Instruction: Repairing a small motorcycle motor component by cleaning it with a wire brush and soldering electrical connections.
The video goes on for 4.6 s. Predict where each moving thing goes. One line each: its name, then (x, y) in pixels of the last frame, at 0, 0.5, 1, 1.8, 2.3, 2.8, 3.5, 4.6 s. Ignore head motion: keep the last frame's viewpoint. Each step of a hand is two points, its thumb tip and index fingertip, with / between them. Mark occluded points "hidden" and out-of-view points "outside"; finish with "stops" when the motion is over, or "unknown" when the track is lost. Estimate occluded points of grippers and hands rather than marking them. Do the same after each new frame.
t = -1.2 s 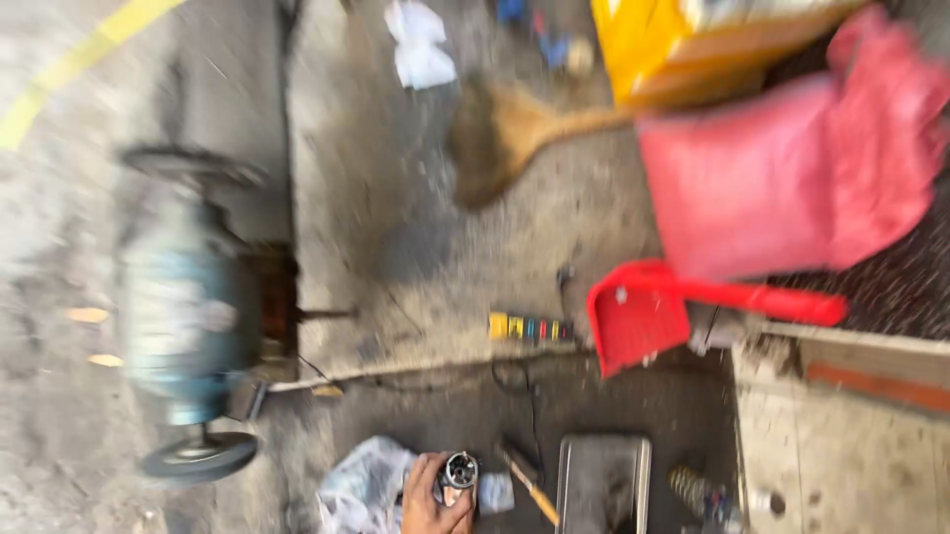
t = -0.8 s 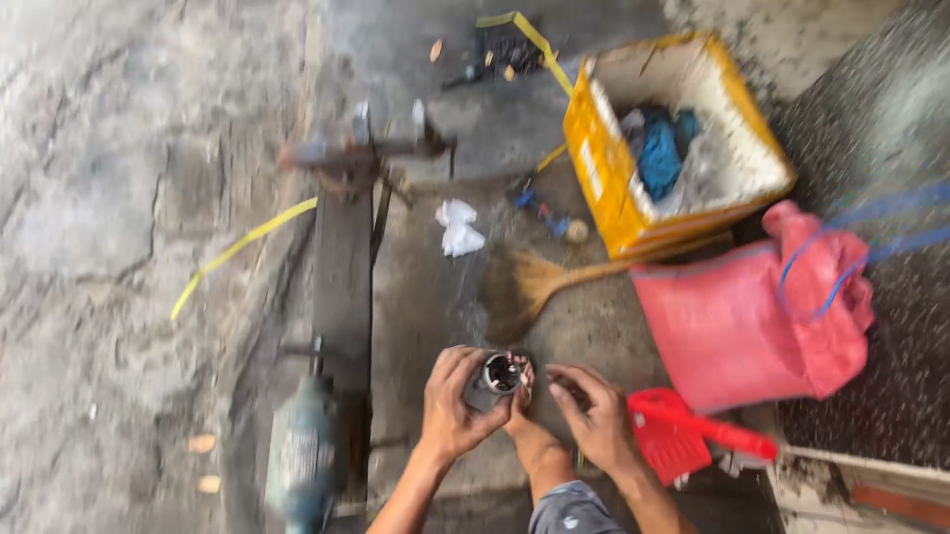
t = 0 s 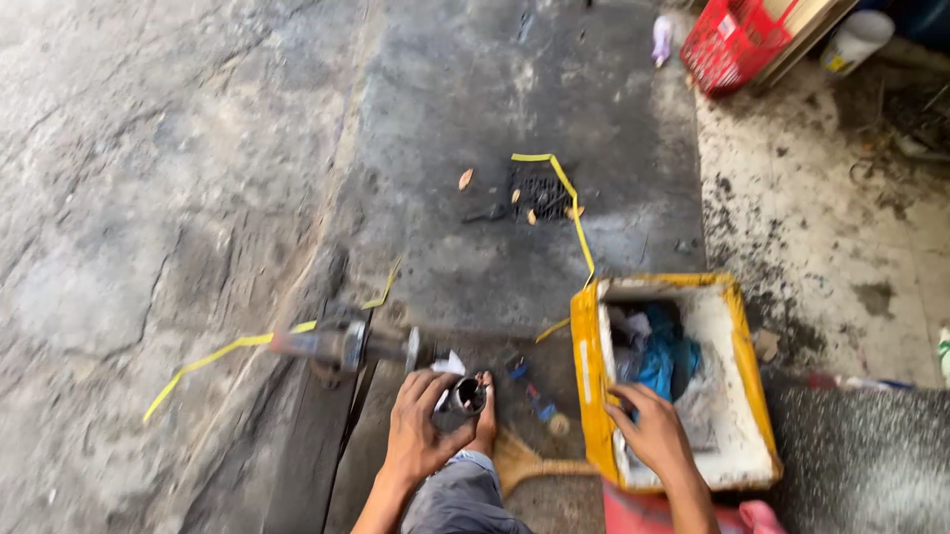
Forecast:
small cylindrical metal motor housing: (466, 396) (559, 111) outside outside outside outside outside outside
left hand: (468, 418)/(458, 378) (563, 125)/(547, 94) outside outside outside outside outside outside
right hand: (613, 408)/(617, 392) (659, 274)/(664, 265) outside outside outside outside outside outside

